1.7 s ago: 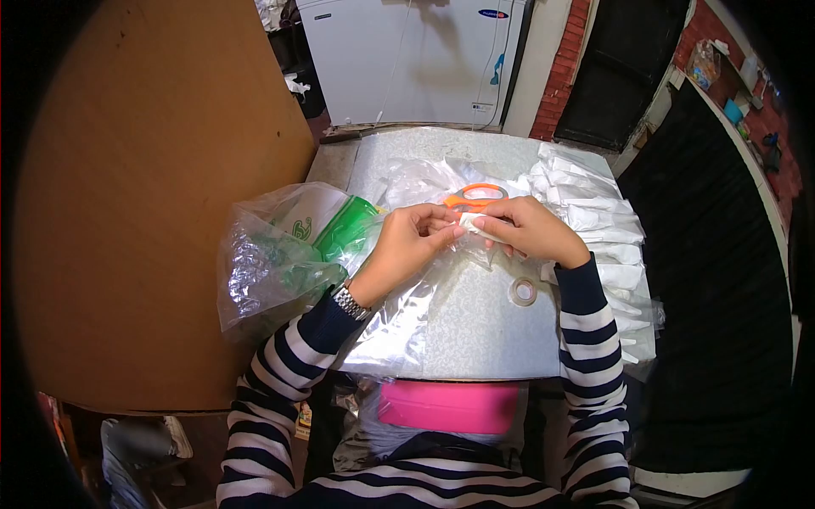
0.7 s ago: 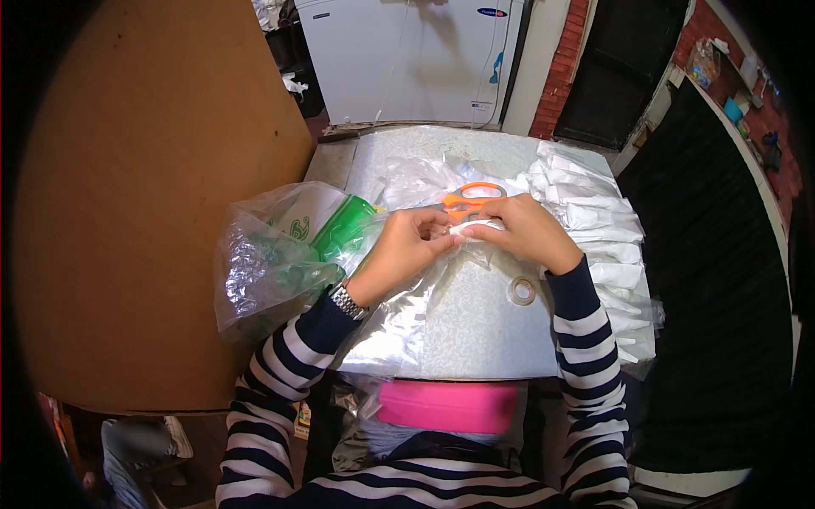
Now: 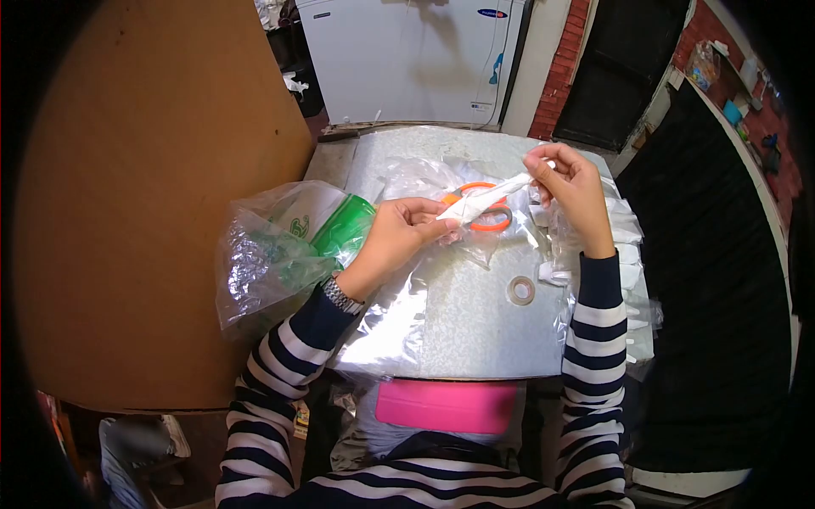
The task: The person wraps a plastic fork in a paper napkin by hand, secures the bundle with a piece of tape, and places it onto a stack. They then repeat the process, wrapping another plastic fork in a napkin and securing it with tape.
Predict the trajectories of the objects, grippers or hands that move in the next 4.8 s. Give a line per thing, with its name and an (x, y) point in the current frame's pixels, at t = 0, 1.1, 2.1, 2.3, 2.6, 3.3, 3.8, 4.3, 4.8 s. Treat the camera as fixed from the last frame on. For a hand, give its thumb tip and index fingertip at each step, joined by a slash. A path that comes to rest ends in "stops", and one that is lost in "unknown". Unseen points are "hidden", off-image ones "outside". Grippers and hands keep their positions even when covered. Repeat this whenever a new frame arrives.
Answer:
napkin-wrapped fork: (485, 200) (469, 217) (474, 231) (490, 259) (496, 252) (483, 266) (482, 269) stops
small clear plastic sleeve: (465, 219) (469, 229) (483, 216) (508, 228) (514, 217) (497, 231) (501, 234) (495, 239) (502, 237)
left hand: (452, 223)/(453, 213) (465, 228)/(464, 214) (489, 266)/(498, 242) (491, 280)/(501, 270) (491, 276)/(499, 268) (484, 243)/(502, 248) (492, 257)/(501, 256) (492, 258)/(499, 265) (495, 267)/(499, 271)
right hand: (527, 161)/(526, 163) (494, 165)/(501, 158) (515, 167)/(508, 153) (547, 152)/(540, 132) (559, 142)/(554, 123) (529, 151)/(519, 141) (536, 147)/(530, 140) (514, 166)/(510, 168) (524, 158)/(521, 166)

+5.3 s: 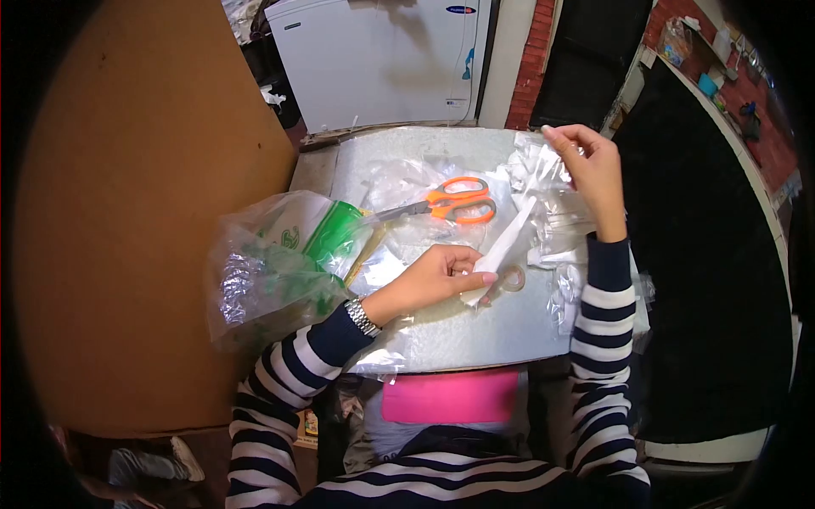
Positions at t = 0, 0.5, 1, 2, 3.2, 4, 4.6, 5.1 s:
napkin-wrapped fork: (498, 253) (576, 257) (596, 254) (593, 275) (605, 282) (605, 282) hidden hidden
small clear plastic sleeve: (518, 223) (592, 248) (614, 258) (625, 278) (613, 284) (613, 284) hidden hidden
left hand: (490, 279)/(492, 276) (484, 267)/(489, 252) (508, 292)/(519, 274) (592, 333)/(606, 286) (590, 339)/(606, 302) (424, 299)/(420, 275) (380, 182)/(382, 173) (407, 206)/(425, 185)
right hand: (547, 132)/(550, 141) (640, 195)/(639, 203) (662, 243)/(660, 251) (656, 258)/(656, 264) (619, 281)/(632, 251) (619, 266)/(628, 244) (457, 209)/(444, 193) (440, 229)/(433, 200)

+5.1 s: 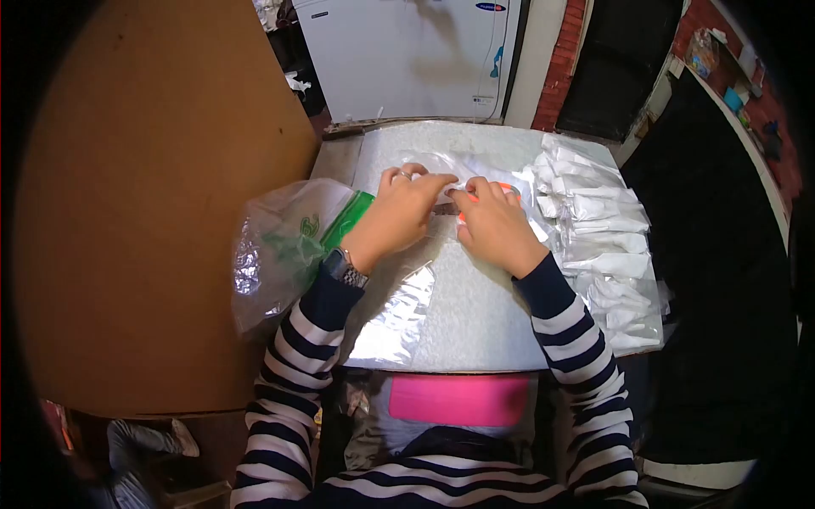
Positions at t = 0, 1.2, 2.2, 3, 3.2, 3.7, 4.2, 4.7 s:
orange-handled scissors: (463, 209) (465, 218) (512, 211) stops
clear plastic bag of forks: (437, 178) (430, 187) (436, 200) (435, 198) (436, 199) (431, 199) (427, 194) (410, 183)
left hand: (431, 201)/(451, 180) (405, 183)/(409, 163) (412, 201)/(415, 188) (412, 207)/(416, 191) (413, 210)/(419, 193) (413, 205)/(416, 193) (410, 207)/(408, 187) (395, 201)/(390, 185)
right hand: (463, 227)/(457, 196) (453, 230)/(450, 213) (458, 203)/(454, 188) (468, 203)/(463, 194) (475, 202)/(465, 192) (446, 217)/(452, 205) (444, 209)/(451, 205) (458, 203)/(466, 198)

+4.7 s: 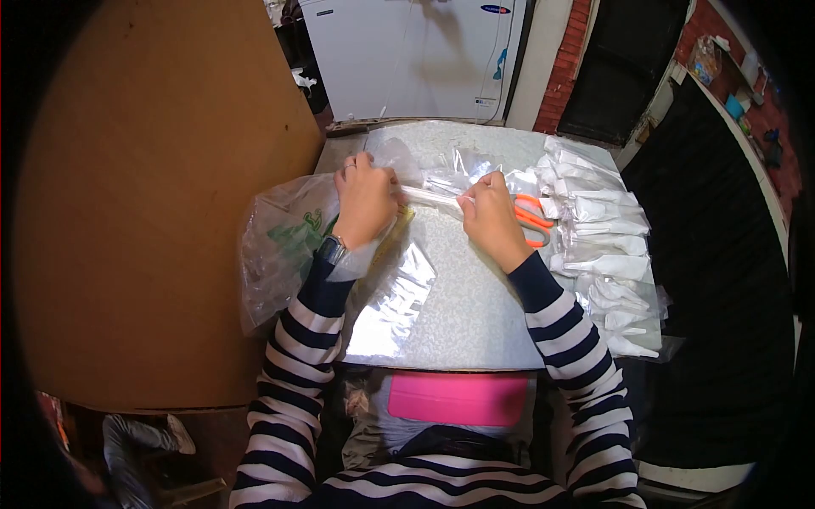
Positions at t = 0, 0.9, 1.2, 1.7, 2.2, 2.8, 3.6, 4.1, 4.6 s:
clear plastic bag of forks: (414, 182) (415, 172) (425, 168) (429, 172) (441, 196) (441, 196) (417, 175) (432, 170) (426, 189)
white plastic fork: (433, 197) (424, 183) (430, 177) (431, 171) (495, 150) (517, 138) (453, 194) (477, 175) (462, 187)
left hand: (398, 200)/(394, 183) (382, 185)/(386, 168) (403, 165)/(398, 155) (405, 153)/(404, 142) (429, 185)/(419, 183) (402, 277)/(415, 236) (431, 220)/(417, 209) (422, 204)/(403, 200) (442, 260)/(426, 251)
right hand: (461, 202)/(469, 198) (463, 194)/(467, 193) (463, 185)/(464, 184) (455, 190)/(457, 180) (469, 171)/(468, 161) (501, 162)/(490, 157) (461, 220)/(467, 202) (475, 194)/(477, 189) (451, 217)/(460, 185)

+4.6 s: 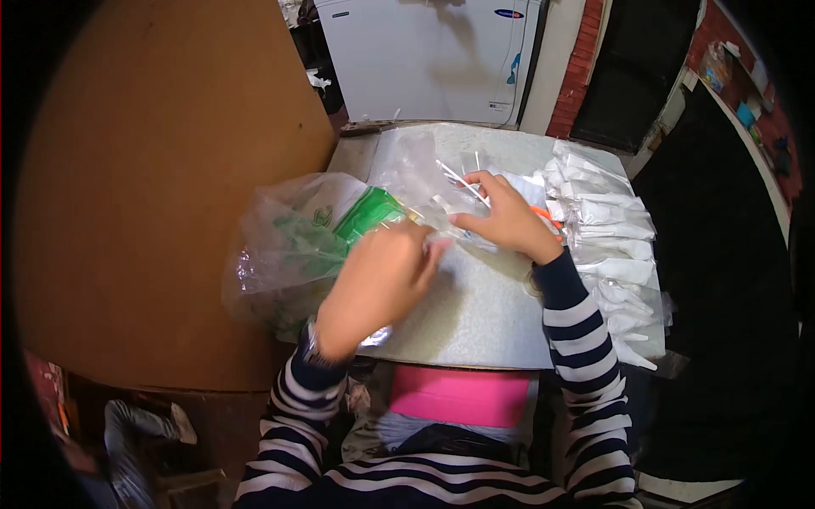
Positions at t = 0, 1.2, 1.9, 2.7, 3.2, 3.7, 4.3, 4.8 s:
white plastic fork: (469, 187) (476, 166) (507, 150) (510, 151) (507, 154) (505, 159) (502, 209) (504, 227)
clear plastic bag with green print: (299, 246) (306, 264) (305, 242) (303, 238) (301, 248) (288, 272) stops
white paper napkin: hidden hidden hidden hidden hidden hidden (491, 327) (453, 315)
left hand: (445, 255)/(430, 246) (284, 277)/(283, 263) (324, 228)/(319, 215) (311, 228)/(301, 220) (310, 219)/(294, 215) (283, 331)/(279, 323) (446, 261)/(453, 273) (467, 292)/(450, 269)
right hand: (457, 216)/(467, 185) (491, 187)/(473, 148) (511, 153)/(496, 132) (513, 154)/(501, 131) (509, 156)/(496, 136) (505, 156)/(490, 148) (519, 226)/(484, 196) (491, 256)/(482, 224)

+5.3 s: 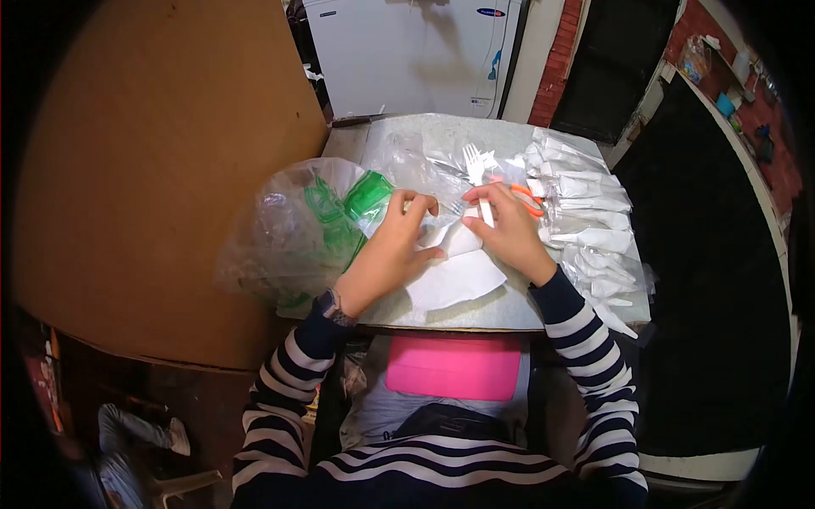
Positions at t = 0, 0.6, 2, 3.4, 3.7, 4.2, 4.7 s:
white plastic fork: (481, 191) (462, 213) (457, 273) (449, 259) (451, 263) stops
left hand: (443, 251)/(438, 216) (447, 278)/(454, 266) (444, 287)/(427, 234) (438, 247)/(428, 241) (422, 253)/(436, 239) (411, 256)/(436, 245) (414, 256)/(419, 230)
right hand: (469, 223)/(468, 201) (474, 239)/(458, 226) (475, 278)/(477, 278) (480, 284)/(460, 262) (480, 282)/(459, 263) (477, 279)/(463, 265) (468, 271)/(469, 261)

